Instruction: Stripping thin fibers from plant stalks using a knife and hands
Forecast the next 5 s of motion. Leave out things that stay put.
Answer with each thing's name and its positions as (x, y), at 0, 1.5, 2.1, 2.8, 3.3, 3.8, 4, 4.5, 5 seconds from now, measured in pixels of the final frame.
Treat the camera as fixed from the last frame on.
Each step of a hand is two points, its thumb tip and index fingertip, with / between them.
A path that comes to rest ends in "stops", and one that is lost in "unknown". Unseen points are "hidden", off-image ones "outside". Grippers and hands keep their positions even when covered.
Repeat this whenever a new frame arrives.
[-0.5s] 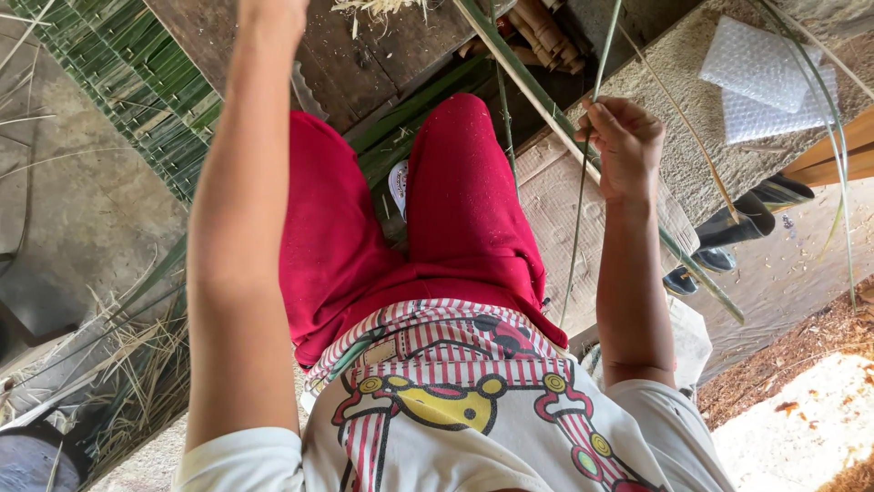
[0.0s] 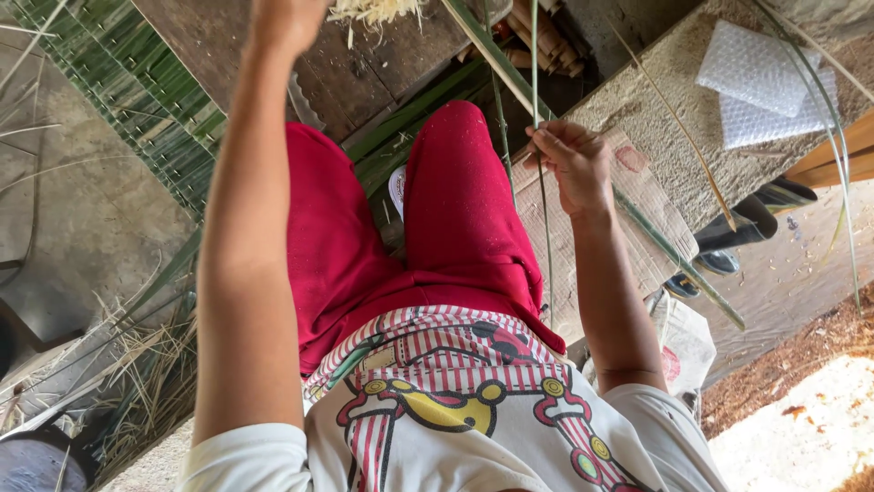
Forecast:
thin green plant strip: (537, 144) (511, 132) (494, 142) (489, 176) (492, 138) (493, 134) (494, 133) (488, 145) (489, 149)
right hand: (538, 131)/(538, 130) (505, 125)/(505, 132) (493, 140)/(493, 134) (500, 139)/(496, 135) (522, 91)/(518, 81) (482, 147)/(490, 105) (480, 135)/(485, 114) (534, 88)/(529, 92) (507, 104)/(498, 110)

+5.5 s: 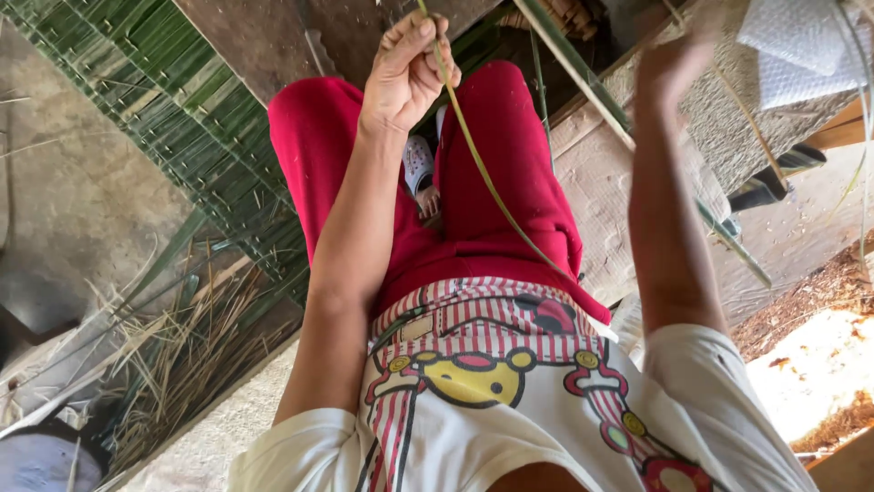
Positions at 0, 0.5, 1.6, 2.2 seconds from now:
thin green plant strip: (471, 148) (468, 154) (495, 147) (543, 115)
left hand: (425, 33)/(441, 29) (422, 50)/(437, 45) (440, 42)/(452, 39) (513, 62)/(513, 67)
right hand: (644, 34)/(641, 40) (501, 23)/outside (541, 96)/(533, 91) (535, 101)/(530, 99)

